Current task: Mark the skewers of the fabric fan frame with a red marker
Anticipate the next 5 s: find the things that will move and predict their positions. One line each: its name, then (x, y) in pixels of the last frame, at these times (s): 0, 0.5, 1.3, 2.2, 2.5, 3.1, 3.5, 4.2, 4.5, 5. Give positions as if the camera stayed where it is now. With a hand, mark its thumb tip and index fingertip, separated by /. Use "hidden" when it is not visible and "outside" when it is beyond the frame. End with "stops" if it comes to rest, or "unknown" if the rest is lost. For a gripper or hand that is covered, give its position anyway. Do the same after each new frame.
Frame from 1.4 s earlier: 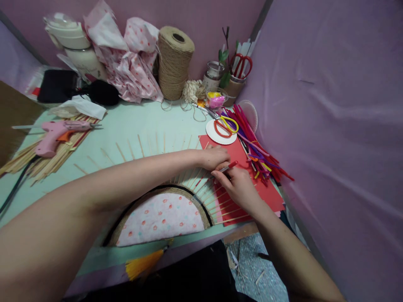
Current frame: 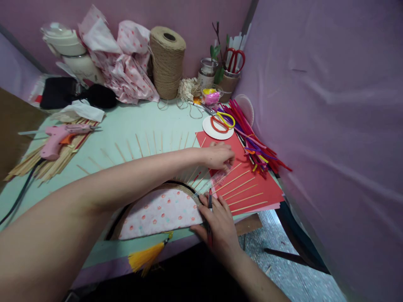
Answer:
red marker pen: (210, 215) (210, 217) (210, 218) (212, 221) (255, 204) (229, 167) stops
right hand: (192, 226)/(196, 207) (192, 225)/(196, 207) (191, 226)/(196, 205) (198, 227)/(200, 207) (240, 197)/(234, 183) (216, 169)/(219, 178) stops

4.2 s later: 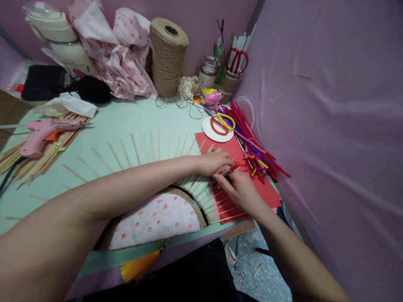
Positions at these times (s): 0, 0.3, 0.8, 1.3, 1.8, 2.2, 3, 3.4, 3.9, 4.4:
red marker pen: (227, 173) (227, 172) (227, 172) (228, 172) (227, 172) (250, 180) (218, 229) (217, 227) (218, 227) (215, 229)
clear plastic ruler: (208, 184) (208, 184) (208, 184) (208, 183) (208, 184) (210, 182) (216, 185) (217, 185) (220, 191) (217, 191)
left hand: (225, 176)/(227, 171) (227, 175)/(227, 171) (228, 174)/(227, 171) (228, 173)/(228, 171) (227, 176)/(227, 171) (227, 175)/(226, 172) (225, 177)/(226, 174) (231, 174)/(234, 174) (236, 184)/(239, 183) (234, 185)/(234, 182)
right hand: (215, 174)/(218, 183) (214, 174)/(217, 183) (214, 174)/(218, 184) (214, 175)/(216, 184) (213, 175)/(218, 186) (236, 177)/(230, 174) (204, 226)/(203, 217) (205, 224)/(203, 215) (206, 225)/(205, 218) (203, 226)/(200, 217)

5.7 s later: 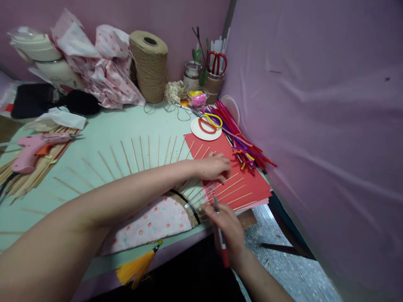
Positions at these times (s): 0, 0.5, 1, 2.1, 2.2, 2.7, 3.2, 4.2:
red marker pen: (220, 232) (245, 193) (235, 204) (238, 201) (236, 201) (234, 199) (232, 199) (193, 232)
clear plastic ruler: (208, 189) (207, 189) (211, 183) (209, 175) (209, 176) (210, 180) (209, 180) (203, 183)
left hand: (225, 180)/(226, 178) (224, 178)/(225, 179) (222, 173)/(225, 174) (219, 159)/(224, 155) (219, 158)/(223, 155) (221, 167)/(226, 163) (218, 168)/(222, 166) (213, 168)/(217, 161)
right hand: (213, 222)/(206, 208) (228, 188)/(223, 181) (226, 199)/(222, 192) (228, 197)/(227, 191) (227, 197)/(224, 191) (225, 197)/(222, 190) (224, 195)/(221, 189) (180, 239)/(177, 225)

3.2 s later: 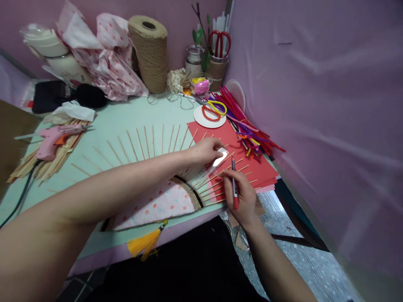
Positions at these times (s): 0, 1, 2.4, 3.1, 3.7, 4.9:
red marker pen: (234, 183) (195, 213) (222, 186) (222, 170) stops
clear plastic ruler: (212, 166) (206, 168) (199, 162) stops
left hand: (221, 154)/(225, 152) (216, 155)/(220, 148) (212, 149)/(213, 146) stops
right hand: (227, 180)/(223, 172) (183, 219)/(180, 206) (214, 182)/(206, 172) (214, 166)/(212, 167) stops

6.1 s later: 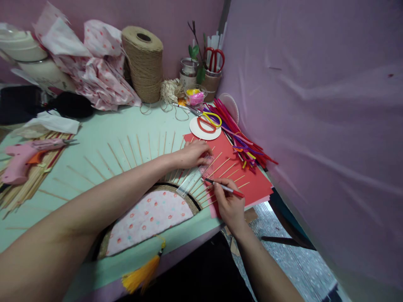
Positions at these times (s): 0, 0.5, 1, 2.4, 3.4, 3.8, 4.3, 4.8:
red marker pen: (224, 187) (233, 193) (237, 195) (229, 197) stops
left hand: (209, 162)/(210, 156) (217, 162)/(219, 155) (218, 169)/(221, 164) (215, 170)/(216, 165) stops
right hand: (216, 183)/(213, 182) (226, 187)/(223, 184) (228, 190)/(224, 187) (221, 192)/(216, 190) stops

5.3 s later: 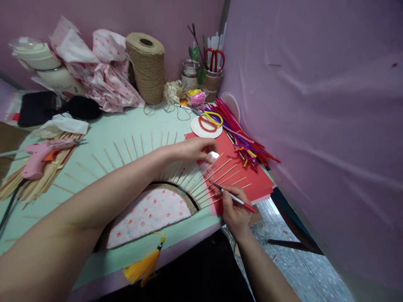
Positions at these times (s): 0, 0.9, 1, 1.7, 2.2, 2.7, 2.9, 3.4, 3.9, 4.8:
red marker pen: (234, 197) (242, 200) (243, 201) (240, 199) (241, 201) (241, 201) (239, 202) (232, 206) stops
clear plastic ruler: (204, 168) (210, 179) (210, 180) (208, 186) (208, 182) (204, 188) stops
left hand: (213, 162)/(214, 155) (225, 172)/(227, 166) (225, 173)/(227, 166) (223, 176)/(225, 172) (224, 174)/(225, 169) (223, 177)/(225, 172) stops
right hand: (225, 191)/(221, 189) (234, 194)/(231, 191) (234, 194)/(232, 191) (233, 193)/(231, 191) (233, 193)/(230, 191) (233, 194)/(230, 192) (232, 195)/(228, 194) (225, 198)/(222, 203) stops

